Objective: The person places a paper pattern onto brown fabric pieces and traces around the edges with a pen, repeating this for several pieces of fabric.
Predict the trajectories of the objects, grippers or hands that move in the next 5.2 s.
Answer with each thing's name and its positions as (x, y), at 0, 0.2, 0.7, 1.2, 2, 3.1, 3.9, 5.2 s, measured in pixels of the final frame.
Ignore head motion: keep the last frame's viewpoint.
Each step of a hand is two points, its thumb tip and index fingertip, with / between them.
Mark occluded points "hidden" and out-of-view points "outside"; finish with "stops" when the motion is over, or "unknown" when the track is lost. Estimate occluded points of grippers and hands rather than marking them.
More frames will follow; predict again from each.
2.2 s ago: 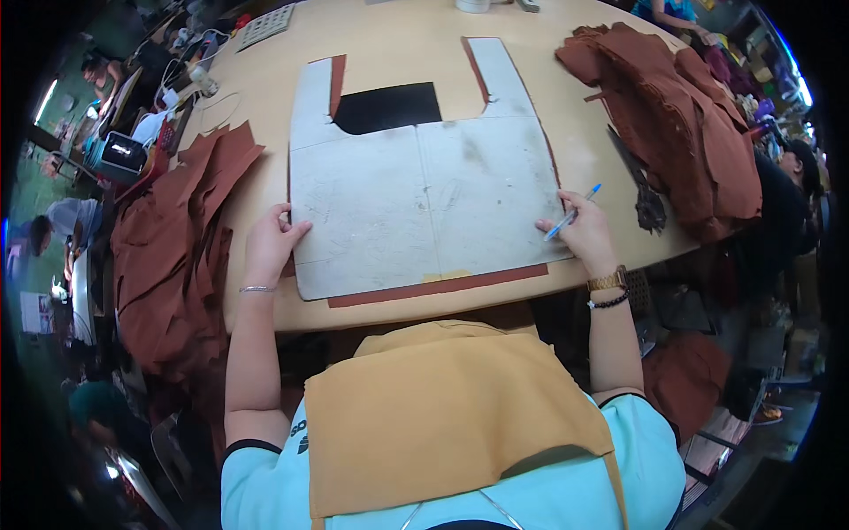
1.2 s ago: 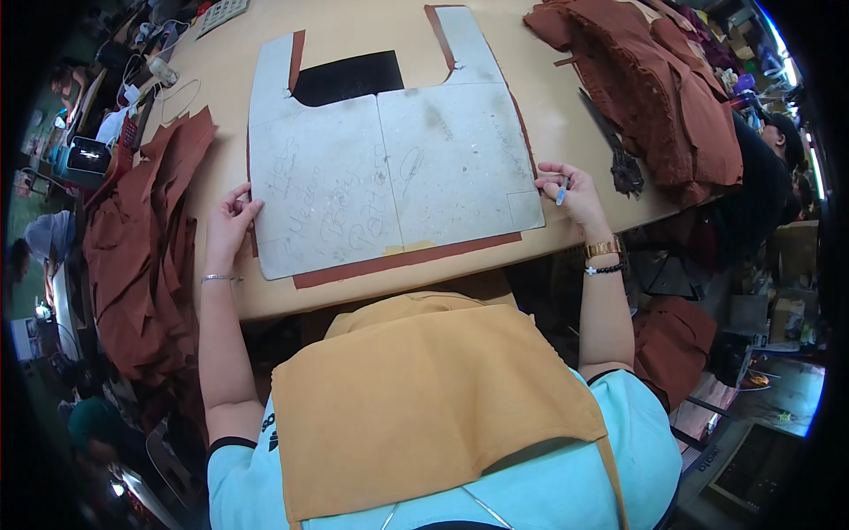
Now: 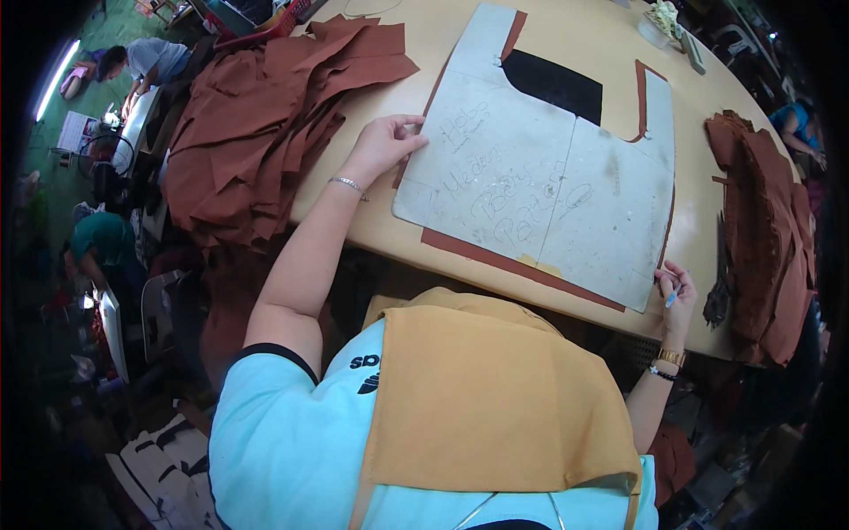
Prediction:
blue ballpoint pen: (673, 295) (673, 295) (656, 205) (608, 135) (606, 114) (545, 80) (677, 167) (680, 165)
left hand: (425, 138)/(423, 120) (423, 138)/(420, 117) (551, 130)/(556, 102) (546, 141)/(549, 114) (536, 142)/(512, 96) unknown
right hand: (663, 271)/(666, 259) (663, 269)/(667, 257) (646, 181)/(639, 175) (586, 120)/(588, 122) (582, 100)/(580, 97) (515, 76)/(515, 77) (655, 148)/(655, 150) (660, 145)/(659, 144)

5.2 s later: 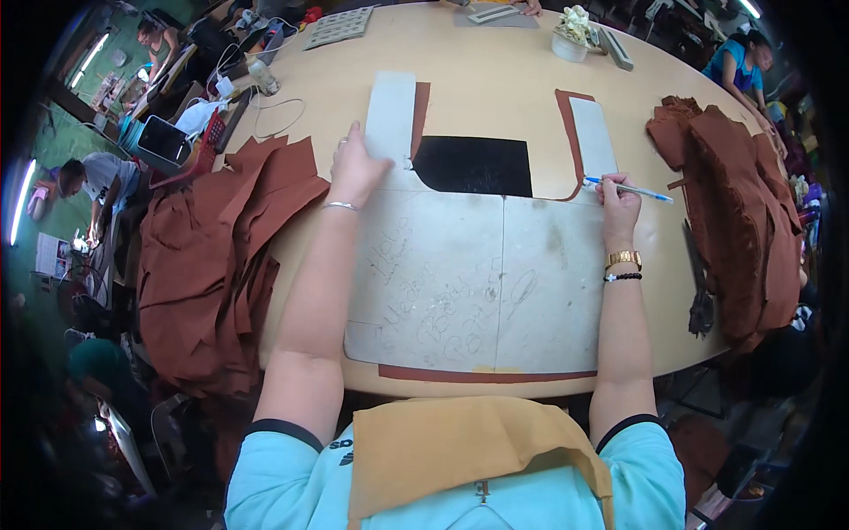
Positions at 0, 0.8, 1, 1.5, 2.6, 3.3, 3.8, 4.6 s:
pale grey paper pattern: (501, 272) (495, 269) (494, 280) (494, 281) (508, 278) (728, 229) (708, 234) (712, 233)
blue ballpoint pen: (629, 188) (518, 150) (460, 151) (456, 155) (638, 290) (750, 337) (653, 279) (597, 242)
brown fabric piece: (484, 378) (484, 378) (484, 378) (484, 378) (484, 378) (494, 250) (481, 268) (237, 401)
left hand: (385, 155)/(362, 127) (379, 206)/(372, 201) (382, 203)/(376, 200) (381, 199)/(378, 200) (392, 212)/(355, 177) (378, 215)/(352, 199) (377, 227)/(360, 210) (202, 482)/(194, 477)
right hand: (603, 175)/(602, 174) (484, 147)/(484, 147) (428, 154)/(429, 156) (426, 162)/(429, 163) (621, 273)/(622, 258) (759, 303)/(765, 303) (646, 257)/(672, 239) (572, 233)/(581, 209)

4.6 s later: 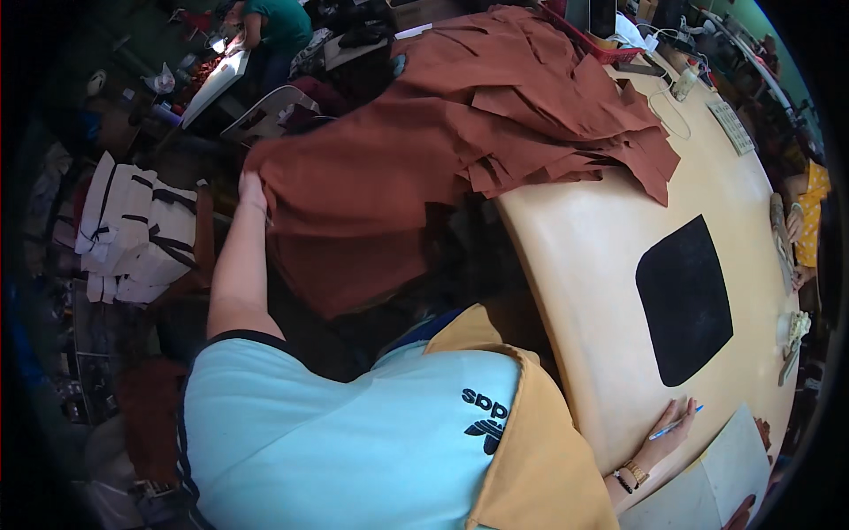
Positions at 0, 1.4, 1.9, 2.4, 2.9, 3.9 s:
blue ballpoint pen: (675, 423) (653, 435) (622, 396) (662, 457) (698, 516) (662, 447)
brown fabric piece: (365, 166) (458, 227) stops
brown fabric piece: (531, 86) (643, 289) (646, 317) (638, 361) (662, 406) (700, 328)
left hand: (255, 163)/(254, 153) (627, 368)/(635, 369) (606, 348)/(615, 352) (607, 322)/(624, 329) (645, 256)/(655, 246) (627, 270)/(636, 270)
right hand: (677, 400)/(693, 398) (660, 414)/(678, 414) (616, 385)/(629, 372) (666, 429)/(670, 432) (713, 480)/(716, 485) (669, 435)/(677, 431)

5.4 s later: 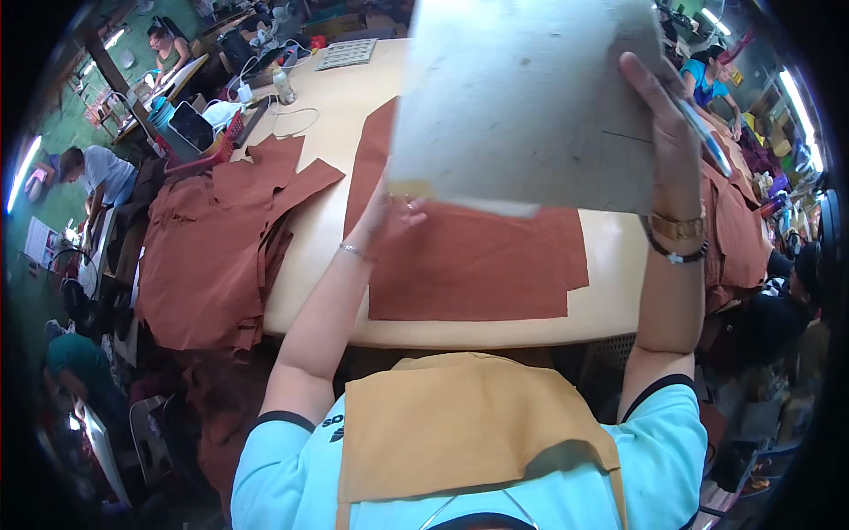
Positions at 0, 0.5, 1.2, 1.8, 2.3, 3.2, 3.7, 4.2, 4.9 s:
pale grey paper pattern: (531, 106) (467, 233) (472, 241) stops
blue ballpoint pen: (703, 132) (609, 255) (595, 261) (590, 255) (598, 261) (600, 263) (600, 264) (602, 244) (510, 178)
left hand: (396, 168)/(424, 164) (354, 243)/(341, 223) (361, 251)/(345, 228) (353, 250)/(339, 229) (346, 245)/(339, 226) (347, 248)/(339, 230) (345, 246)/(337, 227) (446, 204)/(444, 173) (450, 212)/(447, 184)
right hand: (634, 58)/(624, 50) (581, 237)/(589, 218) (570, 253)/(584, 233) (572, 250)/(583, 238) (577, 246)/(584, 236) (579, 249)/(587, 238) (578, 250)/(585, 240) (588, 217)/(578, 212) (485, 175)/(486, 175)

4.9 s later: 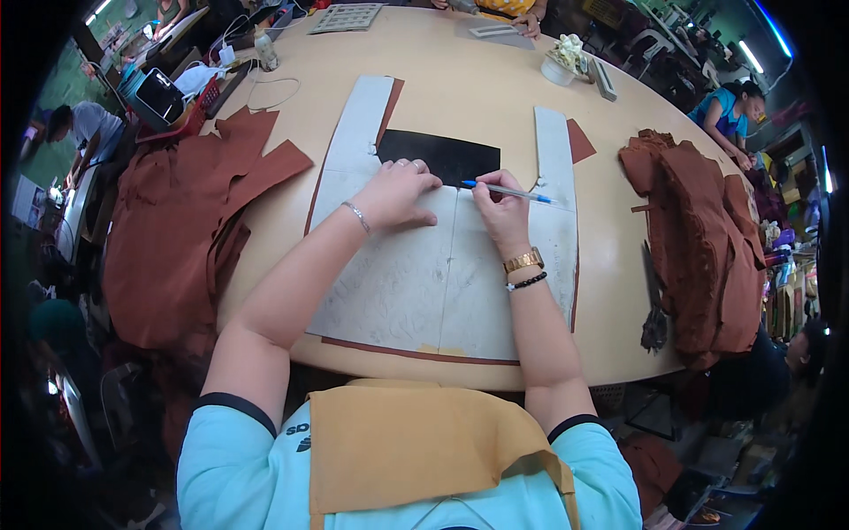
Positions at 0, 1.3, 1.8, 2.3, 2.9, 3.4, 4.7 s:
pale grey paper pattern: (450, 265) (450, 265) (450, 265) (450, 265) (450, 265) (450, 265) (705, 237)
blue ballpoint pen: (507, 191) (454, 162) (425, 153) (466, 153) (574, 199) (584, 204) (733, 357)
left hand: (431, 218)/(433, 184) (414, 236)/(399, 188) (416, 237)/(396, 191) (407, 236)/(392, 187) (403, 236)/(389, 187) (404, 232)/(385, 172) (378, 224)/(348, 181)
right hand: (478, 183)/(480, 183) (424, 159)/(424, 158) (394, 154)/(396, 153) (440, 146)/(440, 148) (551, 187)/(553, 191) (567, 186)/(564, 187) (740, 313)/(741, 307)

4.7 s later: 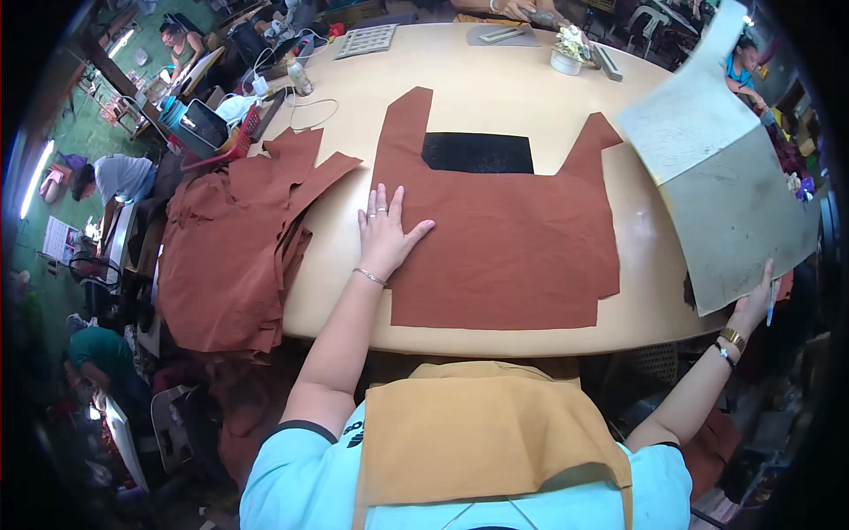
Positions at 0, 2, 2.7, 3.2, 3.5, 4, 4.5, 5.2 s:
pale grey paper pattern: (723, 185) (687, 204) stops
blue ballpoint pen: (772, 302) (528, 202) (541, 201) (587, 186) (580, 200) (580, 199) (583, 198) (585, 204)
brown fabric piece: (494, 245) (494, 245) (475, 244) (373, 251) (200, 316) (125, 399) (247, 431) (288, 421)
left hand: (429, 219)/(396, 185) (394, 215)/(361, 200) (392, 194)/(379, 194) (273, 193)/(292, 182) (60, 323)/(61, 292) (54, 365)/(54, 353) (198, 468)/(194, 463) (277, 415)/(232, 392)
right hand: (771, 256)/(772, 251) (514, 192)/(517, 178) (522, 189)/(525, 177) (562, 166)/(563, 155) (558, 187)/(557, 178) (556, 186)/(555, 180) (561, 186)/(560, 179) (566, 189)/(565, 183)

